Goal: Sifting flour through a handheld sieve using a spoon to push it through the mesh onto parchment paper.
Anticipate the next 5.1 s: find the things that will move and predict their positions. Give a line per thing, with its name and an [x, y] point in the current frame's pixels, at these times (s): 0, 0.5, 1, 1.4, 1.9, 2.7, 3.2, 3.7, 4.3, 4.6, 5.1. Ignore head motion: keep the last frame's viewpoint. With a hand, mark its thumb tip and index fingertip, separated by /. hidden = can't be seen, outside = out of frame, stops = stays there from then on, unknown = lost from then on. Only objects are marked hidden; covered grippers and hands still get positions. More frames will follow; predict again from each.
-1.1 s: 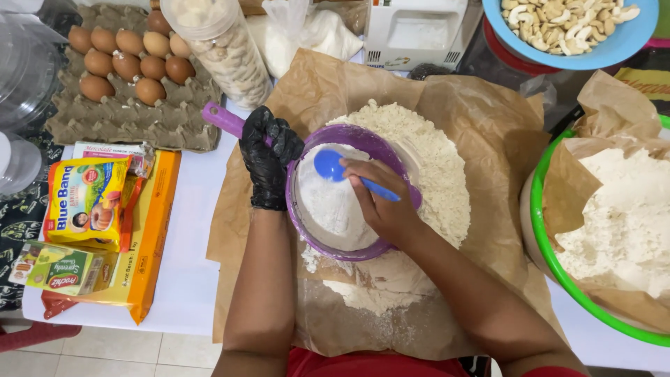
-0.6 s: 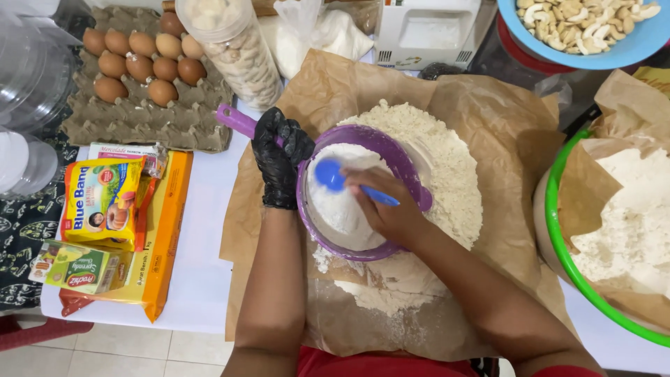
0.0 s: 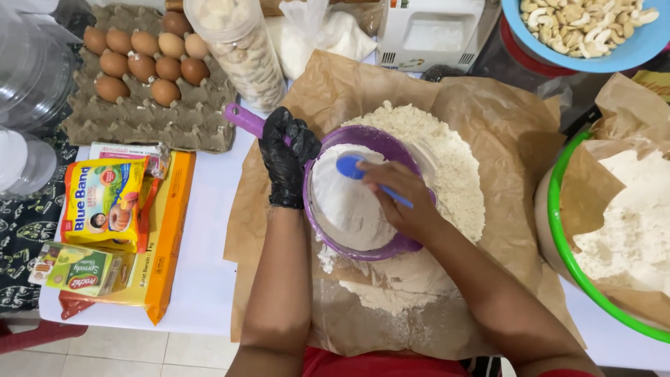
blue plastic spoon: [370, 177] [376, 179] [390, 183] [373, 200] [385, 178] [373, 180] [361, 200] [347, 198] [360, 207] [366, 187] [344, 208]
right hand: [368, 186]/[361, 183] [377, 179]/[367, 181] [391, 187]/[385, 189] [366, 199]/[364, 210] [382, 179]/[372, 180] [372, 176]/[368, 185] [359, 196]/[350, 201] [346, 201]/[345, 200] [355, 206]/[353, 207] [364, 185]/[358, 190] [342, 204]/[338, 207]

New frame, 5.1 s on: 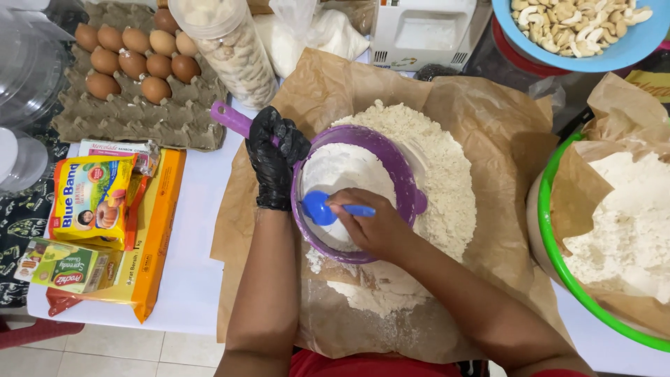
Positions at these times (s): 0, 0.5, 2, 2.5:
blue plastic spoon: [335, 209] [351, 187] [352, 203] [352, 186]
right hand: [333, 206]/[329, 209] [352, 189]/[352, 188] [348, 200]/[337, 203] [349, 184]/[340, 181]

